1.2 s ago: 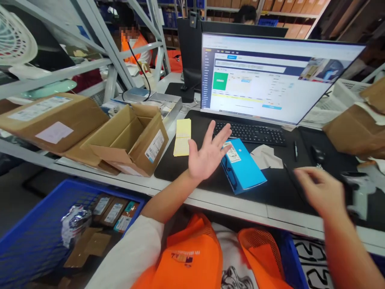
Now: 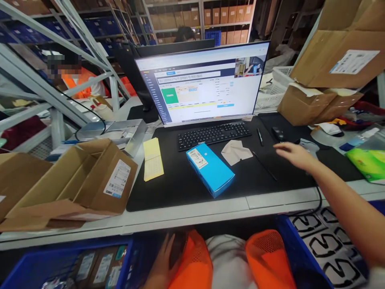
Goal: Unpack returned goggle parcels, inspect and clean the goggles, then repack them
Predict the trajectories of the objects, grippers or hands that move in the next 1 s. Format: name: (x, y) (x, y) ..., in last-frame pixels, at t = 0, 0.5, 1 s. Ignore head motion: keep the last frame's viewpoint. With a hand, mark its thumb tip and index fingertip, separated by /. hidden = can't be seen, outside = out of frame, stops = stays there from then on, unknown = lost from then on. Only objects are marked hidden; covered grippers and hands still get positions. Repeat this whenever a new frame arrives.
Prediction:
left hand: (179, 256)/(176, 234) (170, 267)/(169, 245) (170, 267)/(167, 247)
right hand: (280, 148)/(277, 147) (274, 130)/(281, 125) (275, 132)/(278, 129)

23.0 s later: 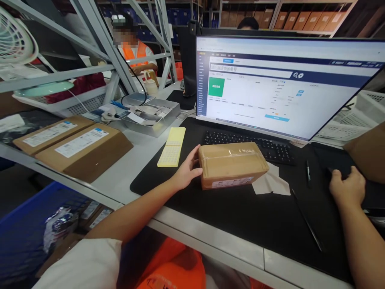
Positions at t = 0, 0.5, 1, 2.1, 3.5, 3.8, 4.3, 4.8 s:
black computer mouse: (337, 174) (337, 176) (335, 175) (331, 174) (333, 174) (331, 175) stops
left hand: (204, 169)/(201, 144) (205, 172)/(202, 153) (203, 165)/(201, 154) (200, 162)/(197, 152) (201, 173)/(198, 157) (201, 173)/(200, 157) (199, 174)/(200, 164) (202, 171)/(202, 175)
right hand: (333, 171)/(353, 168) (334, 172)/(354, 168) (333, 170)/(352, 168) (325, 173)/(335, 169) stops

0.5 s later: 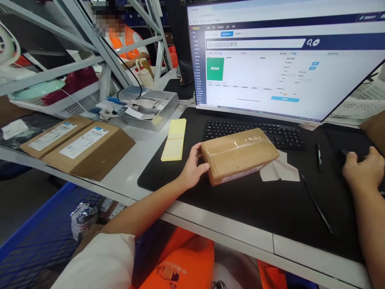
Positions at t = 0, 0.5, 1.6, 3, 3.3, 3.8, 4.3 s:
black computer mouse: (351, 158) (350, 156) (345, 156) (347, 156) (344, 157) stops
left hand: (210, 163)/(204, 144) (207, 156)/(204, 145) (203, 153)/(200, 143) (205, 165)/(200, 150) (205, 165)/(203, 149) (203, 166)/(204, 156) (205, 163)/(206, 166)
right hand: (348, 154)/(372, 148) (347, 152)/(369, 148) (338, 155)/(350, 151) (337, 155)/(348, 151) stops

